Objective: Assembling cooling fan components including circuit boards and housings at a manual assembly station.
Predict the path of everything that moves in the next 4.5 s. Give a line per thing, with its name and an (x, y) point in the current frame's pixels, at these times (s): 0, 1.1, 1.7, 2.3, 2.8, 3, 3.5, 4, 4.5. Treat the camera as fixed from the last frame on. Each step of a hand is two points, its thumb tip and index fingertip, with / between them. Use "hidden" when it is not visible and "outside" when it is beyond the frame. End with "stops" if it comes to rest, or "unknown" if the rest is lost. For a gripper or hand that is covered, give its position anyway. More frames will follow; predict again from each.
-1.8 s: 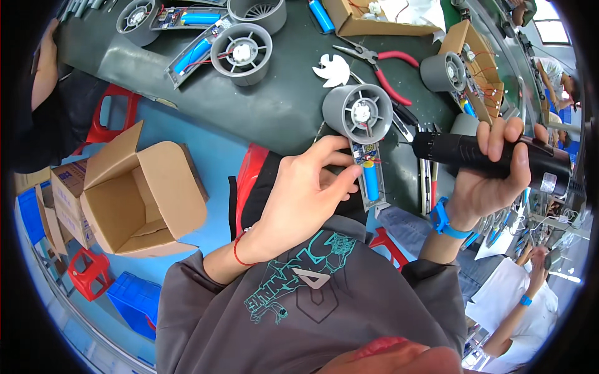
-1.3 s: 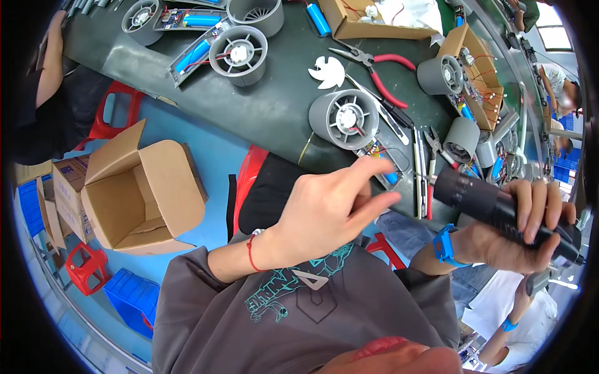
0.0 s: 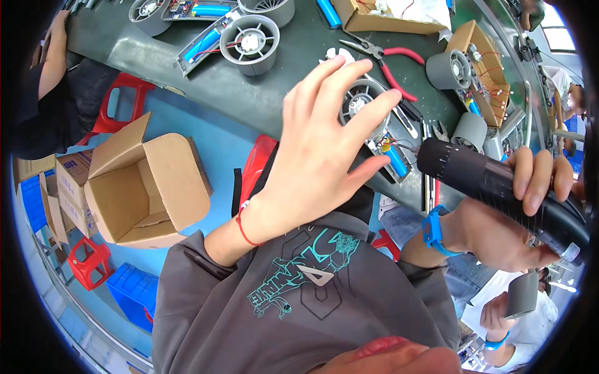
gray handheld fan assembly with blue battery: (377, 134) (378, 131) (376, 126) (377, 183) (489, 221) (534, 231) (526, 235) (517, 227) (517, 227)
black electric screwdriver: (501, 190) (482, 163) (522, 157) (460, 127) (454, 132) stops
left hand: (366, 156)/(396, 98) (364, 150)/(396, 94) (358, 142)/(385, 91) (373, 198)/(395, 145) (419, 219)/(457, 184) (410, 211)/(435, 195) (391, 195)/(404, 192) (390, 199)/(401, 196) (495, 311)/(514, 260)
right hand: (552, 276)/(576, 197) (557, 245)/(562, 144) (582, 214)/(566, 90) (451, 166)/(480, 135) (458, 240)/(462, 219) (501, 226)/(506, 221) (515, 229)/(517, 238) (510, 238)/(510, 242) (479, 247)/(481, 244)

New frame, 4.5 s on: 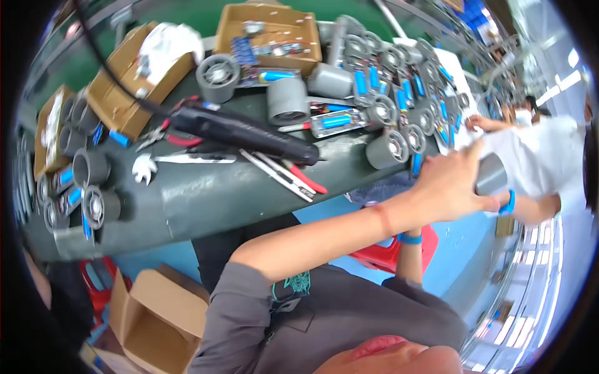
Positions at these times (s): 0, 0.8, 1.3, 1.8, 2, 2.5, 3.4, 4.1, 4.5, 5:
gray fan shell with battery handle: (490, 176) (201, 242) (197, 221) (189, 217) (192, 220) (182, 212) (189, 217) (184, 218) (171, 260) (179, 300)
gray cylindrical motor housing: hidden (205, 236) (193, 218) (194, 213) (197, 217) (186, 202) (188, 204) (184, 201) (195, 239) (209, 278)
left hand: (494, 210)/(474, 146) (214, 273)/(198, 211) (208, 240)/(191, 196) (207, 232)/(189, 195) (208, 234)/(190, 198) (208, 220)/(181, 174) (209, 222)/(182, 178) (205, 220)/(181, 176) (219, 258)/(158, 174) (245, 295)/(149, 230)
right hand: (436, 161)/(437, 156) (272, 250)/(241, 207) (241, 227)/(226, 190) (244, 222)/(218, 188) (245, 224)/(218, 191) (250, 200)/(227, 176) (222, 195)/(209, 191) (224, 198)/(219, 192) (223, 260)/(174, 230) (240, 305)/(197, 267)

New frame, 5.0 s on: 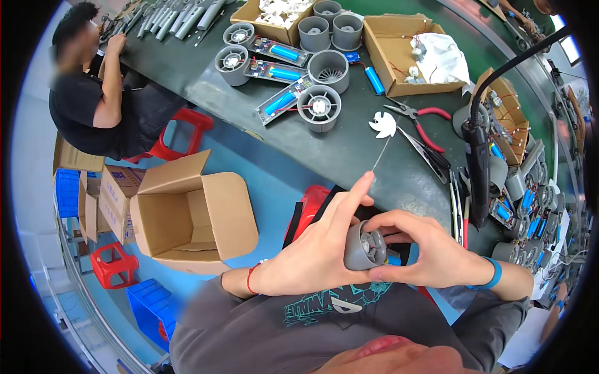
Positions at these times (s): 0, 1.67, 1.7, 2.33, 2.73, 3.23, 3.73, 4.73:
gray fan shell with battery handle: (359, 247) (342, 259) (345, 257) (353, 254) (355, 254) (364, 270) (322, 260) (234, 86)
gray cylindrical motor housing: (373, 245) (358, 254) (362, 253) (371, 248) (372, 245) (383, 257) (429, 206) (399, 173)
left hand: (375, 277)/(366, 172) (350, 288)/(364, 244) (353, 285)/(366, 239) (364, 279)/(368, 199) (363, 286)/(374, 232) (375, 298)/(377, 260) (342, 288)/(350, 245) (227, 105)/(221, 71)
right hand: (373, 282)/(366, 229) (385, 272)/(385, 213) (381, 278)/(378, 211) (361, 277)/(368, 229) (362, 273)/(368, 228) (373, 284)/(385, 242) (406, 233)/(426, 199) (393, 199)/(393, 152)

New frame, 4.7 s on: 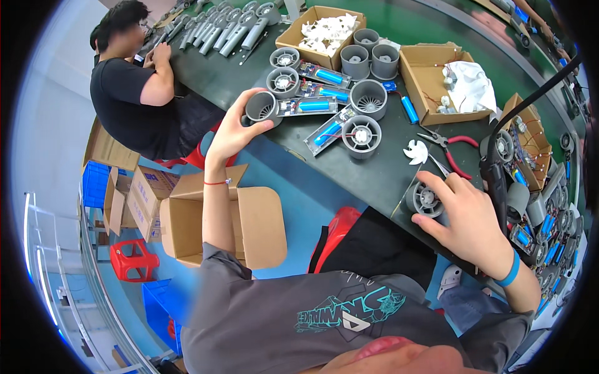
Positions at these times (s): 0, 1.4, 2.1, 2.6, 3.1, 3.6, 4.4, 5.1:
black electric screwdriver: (496, 190) (496, 190) (545, 180) (498, 175) stops
gray cylindrical motor housing: (428, 198) (431, 197) (434, 210) (431, 208) (417, 222) (345, 210) (417, 218) (420, 215)
white fan impeller: hidden hidden hidden (442, 220) (443, 215) (444, 210) (415, 150) (420, 142)
left hand: (272, 124)/(266, 92) (401, 220)/(404, 183) (427, 235)/(434, 183) (408, 198)/(440, 187) (412, 223)/(425, 211) (325, 213)/(344, 192) (414, 238)/(415, 198) (422, 234)/(418, 196)
right hand: (421, 222)/(423, 178) (446, 240)/(474, 204) (571, 180)/(546, 142) (482, 205)/(506, 178) (429, 244)/(437, 222) (444, 224)/(451, 207) (418, 165)/(418, 146) (420, 156)/(425, 143)

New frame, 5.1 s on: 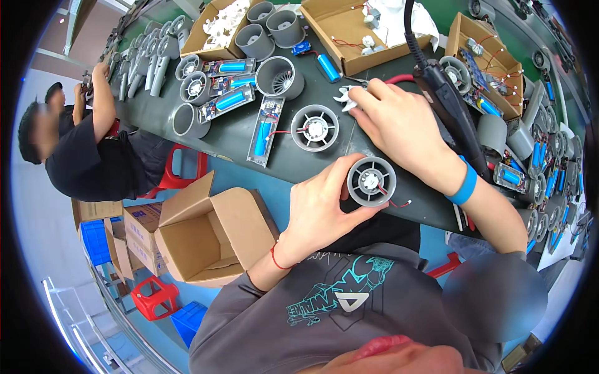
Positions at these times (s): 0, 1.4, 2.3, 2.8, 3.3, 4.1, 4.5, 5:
gray cylindrical motor housing: (371, 181) (374, 178) (374, 176) stops
white fan impeller: (348, 100) (363, 116) (363, 116) (363, 116) (363, 116) (366, 134) (369, 118) (355, 104)
right hand: (357, 114)/(358, 98) (350, 90)/(349, 80) (350, 97)/(341, 73) (369, 94)/(362, 89) (372, 95)/(354, 87) (372, 132)/(361, 111) (378, 113)/(367, 104) (360, 95)/(351, 87)

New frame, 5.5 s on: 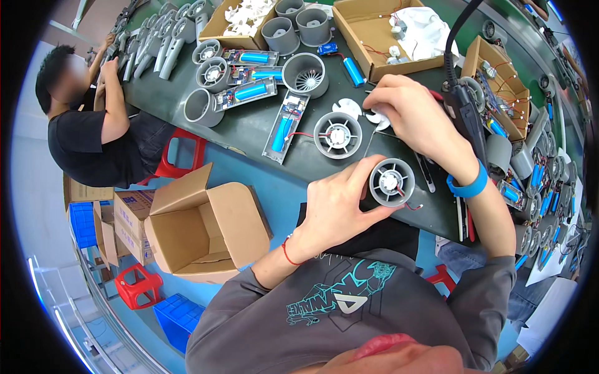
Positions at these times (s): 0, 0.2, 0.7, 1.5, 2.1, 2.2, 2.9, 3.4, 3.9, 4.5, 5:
black electric screwdriver: (467, 122) (467, 122) (467, 122) (470, 142) (511, 194) (507, 192) (496, 190) (522, 184) (521, 169) (507, 187) (502, 185)
gray cylindrical motor housing: (391, 182) (391, 183) (390, 183) (399, 182) (410, 185) (411, 185) (414, 186) (413, 182) stops
left hand: (396, 203)/(383, 160) (395, 204)/(383, 160) (394, 203)/(383, 159) (407, 217)/(388, 151) (418, 211)/(411, 153) (419, 211)/(412, 152) (423, 208)/(413, 152) (423, 207)/(412, 150) (404, 163)/(404, 154) (408, 183)/(400, 149) (418, 209)/(405, 161)
right hand: (379, 106)/(374, 102) (379, 111)/(371, 109) (380, 120)/(366, 120) (463, 135)/(462, 111) unknown

